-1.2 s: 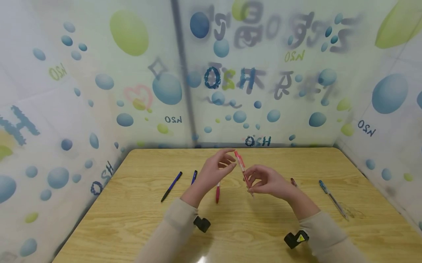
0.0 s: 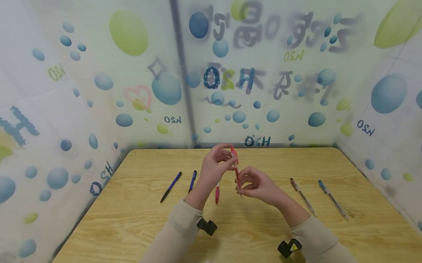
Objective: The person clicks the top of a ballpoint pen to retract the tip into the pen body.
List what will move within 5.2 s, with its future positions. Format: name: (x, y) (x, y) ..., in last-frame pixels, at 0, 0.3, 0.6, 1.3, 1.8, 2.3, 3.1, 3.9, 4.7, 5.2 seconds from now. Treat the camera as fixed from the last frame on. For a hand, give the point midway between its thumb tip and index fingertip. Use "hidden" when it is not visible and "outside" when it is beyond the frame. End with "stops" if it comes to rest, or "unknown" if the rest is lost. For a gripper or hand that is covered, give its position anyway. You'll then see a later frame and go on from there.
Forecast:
clear pen with coral-red top: (237, 172) (235, 171) (235, 171) (235, 172) (234, 171) (235, 169) (250, 172) (266, 184) (270, 192) (270, 194)
left hand: (232, 152) (232, 151) (232, 151) (231, 153) (231, 152) (230, 151) (210, 166) (193, 179) (182, 185) (180, 190)

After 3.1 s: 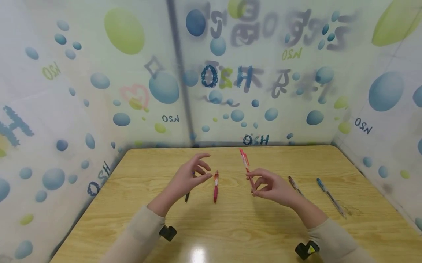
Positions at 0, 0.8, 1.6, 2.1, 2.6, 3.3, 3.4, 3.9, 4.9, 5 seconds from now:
clear pen with coral-red top: (248, 171) (264, 183) (268, 191) (268, 193) stops
left hand: (208, 165) (191, 179) (181, 185) (179, 190) (178, 191) (184, 185) (187, 183) (201, 178) (216, 188) (218, 189)
right hand: (246, 185) (263, 191) (266, 197) (266, 198) (266, 198) (267, 185) (265, 184) (254, 184) (240, 193) (239, 195)

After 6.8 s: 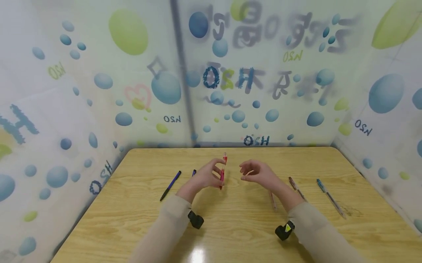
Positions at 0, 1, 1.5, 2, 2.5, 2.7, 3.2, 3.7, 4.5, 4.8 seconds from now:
red pen with magenta grip: (223, 172) (235, 165) (238, 165) (238, 164) (238, 165) (239, 165) (239, 166) (238, 167) (231, 171) (225, 171)
left hand: (222, 173) (233, 171) (236, 175) (236, 175) (236, 176) (236, 176) (237, 177) (236, 178) (228, 182) (222, 177)
right hand: (237, 172) (239, 152) (237, 150) (236, 149) (236, 150) (237, 150) (237, 152) (237, 151) (237, 154) (240, 161)

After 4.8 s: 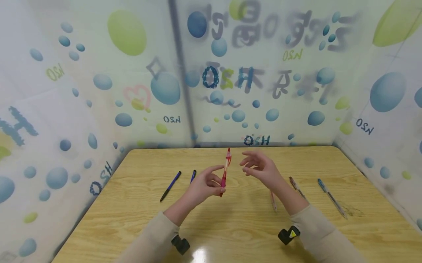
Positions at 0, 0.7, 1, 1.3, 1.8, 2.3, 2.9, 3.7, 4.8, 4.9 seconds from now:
red pen with magenta grip: (225, 172) (211, 180) (211, 186) (213, 187) (214, 189) stops
blue pen with black ends: (193, 178) (193, 178) (193, 178) (193, 178) (193, 178) (193, 178) (193, 178) (193, 178) (189, 186) (189, 186)
left hand: (222, 178) (211, 184) (211, 189) (213, 191) (215, 193) (216, 193) (215, 196) (200, 190) (192, 189) (192, 189)
right hand: (239, 161) (241, 181) (241, 187) (241, 193) (241, 201) (243, 207) (244, 209) (236, 198) (229, 204) (229, 203)

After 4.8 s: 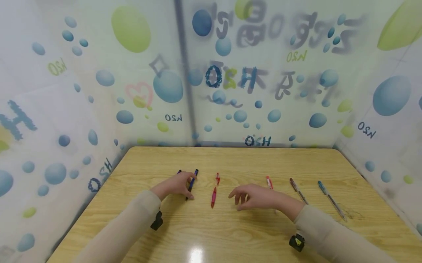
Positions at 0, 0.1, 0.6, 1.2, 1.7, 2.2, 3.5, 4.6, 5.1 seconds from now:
blue pen with black ends: (192, 184) (192, 184) (193, 184) (196, 181) (204, 174) (215, 168) (242, 165) stops
left hand: (192, 188) (192, 188) (192, 188) (193, 184) (200, 178) (210, 173) (234, 174) (239, 177) (239, 176)
right hand: (229, 203) (229, 203) (227, 195) (225, 187) (226, 179) (230, 168) (242, 150) stops

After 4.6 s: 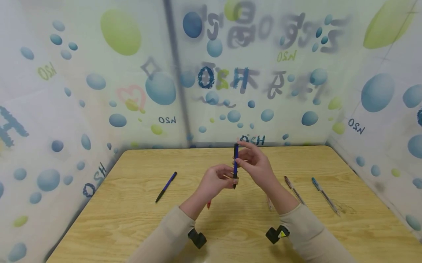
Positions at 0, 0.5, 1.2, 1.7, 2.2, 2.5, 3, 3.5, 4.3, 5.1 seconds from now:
blue pen with black ends: (235, 166) (235, 165) (234, 165) (233, 166) (229, 169) (221, 168) (202, 168) (190, 176) (188, 182) (189, 187)
left hand: (234, 176) (233, 176) (232, 175) (230, 176) (225, 179) (217, 180) (197, 175) (188, 184) (185, 191) (185, 196)
right hand: (234, 151) (235, 151) (235, 152) (234, 153) (230, 154) (232, 154) (235, 161) (237, 170) (236, 188) (231, 202)

